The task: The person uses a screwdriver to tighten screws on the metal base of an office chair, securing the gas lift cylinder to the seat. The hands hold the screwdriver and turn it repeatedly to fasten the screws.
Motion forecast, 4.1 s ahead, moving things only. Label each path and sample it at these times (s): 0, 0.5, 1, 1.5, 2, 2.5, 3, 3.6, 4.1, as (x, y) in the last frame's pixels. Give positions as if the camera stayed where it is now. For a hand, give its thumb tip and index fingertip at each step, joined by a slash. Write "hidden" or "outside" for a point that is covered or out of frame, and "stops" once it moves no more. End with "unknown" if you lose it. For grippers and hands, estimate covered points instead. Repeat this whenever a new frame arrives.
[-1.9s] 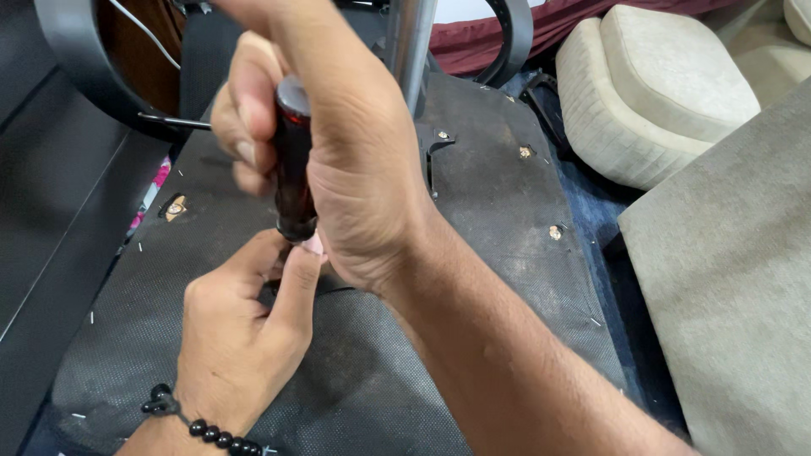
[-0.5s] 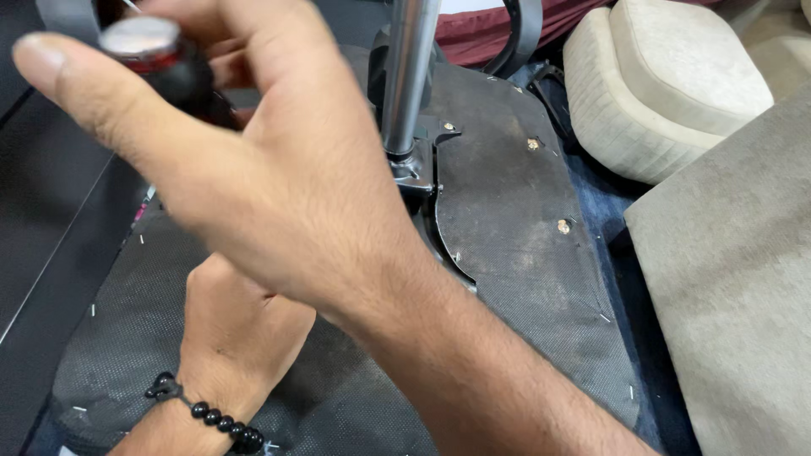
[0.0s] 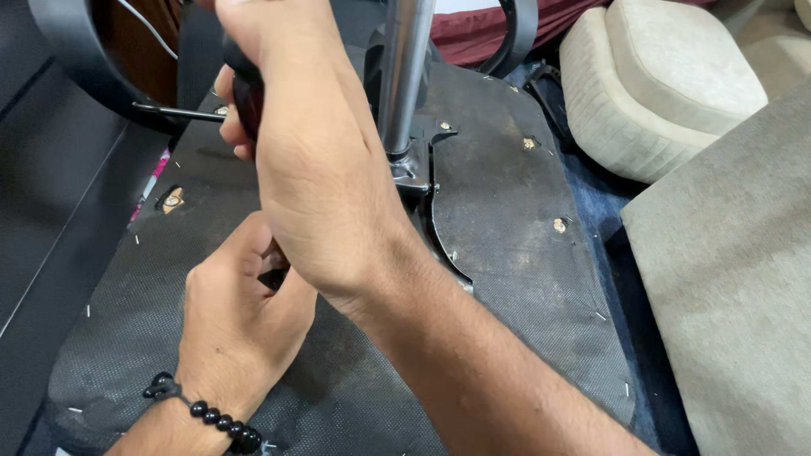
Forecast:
red and black screwdriver: (247, 101) (312, 76) (297, 121) (254, 148) (290, 142) (269, 129) (266, 140) (272, 141) (312, 147)
left hand: (318, 248)/(300, 246) (321, 241)/(310, 235) (319, 234)/(302, 226) (313, 248)/(296, 258) (315, 228)/(307, 223) (314, 230)/(306, 224) (309, 229)/(300, 237) (318, 229)/(309, 241) (322, 237)/(305, 247)
right hand: (197, 27)/(210, 49) (193, 5)/(254, 51) (185, 45)/(251, 129) (233, 37)/(206, 90) outside/(239, 95) (291, 20)/(222, 59) outside/(239, 80) (285, 5)/(226, 75) outside/(273, 137)

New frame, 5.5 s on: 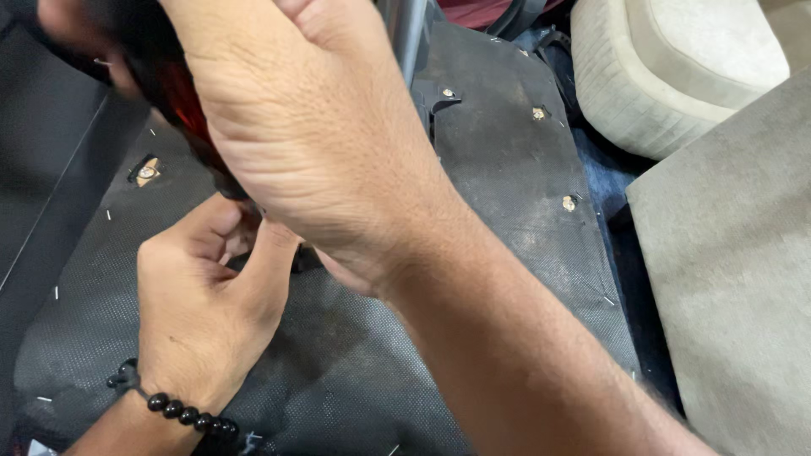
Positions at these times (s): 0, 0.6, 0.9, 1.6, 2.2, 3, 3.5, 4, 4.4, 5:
red and black screwdriver: (188, 114) (281, 114) (298, 157) (203, 123) (217, 85) (238, 31) (213, 50) outside (185, 55) (201, 128)
left hand: (293, 217)/(281, 246) (313, 195)/(311, 207) (317, 208)/(307, 224) (283, 208)/(291, 210) (285, 218)/(281, 237) (297, 230)/(286, 256) (281, 244)/(272, 252) (284, 219)/(275, 222) (263, 239)/(257, 270) (284, 211)/(274, 232)
right hand: outside/(186, 106) outside/(243, 27) (277, 0)/(278, 38) outside/(164, 59) outside/(164, 23) outside outside/(101, 12) (88, 43)/(151, 88) (184, 134)/(204, 83) (172, 19)/(166, 73)

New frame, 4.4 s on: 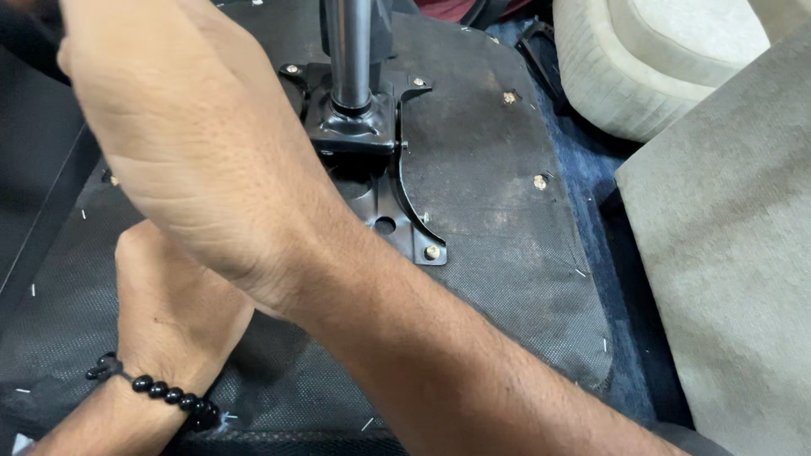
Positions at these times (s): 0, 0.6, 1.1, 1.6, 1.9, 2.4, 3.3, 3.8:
red and black screwdriver: (133, 49) (158, 122) (212, 90) (207, 111) (167, 30) (93, 71) (153, 71) (285, 96)
left hand: (240, 234)/(235, 264) (256, 204)/(249, 226) (266, 195)/(258, 195) (263, 197)/(266, 191) (258, 188)/(250, 181) (220, 175)/(197, 184) (276, 208)/(202, 140) (307, 199)/(297, 208)
right hand: (144, 130)/(160, 78) (102, 10)/(109, 66) outside/(136, 34) outside/(111, 49) outside/(132, 37) outside outside/(14, 29) outside/(256, 49)

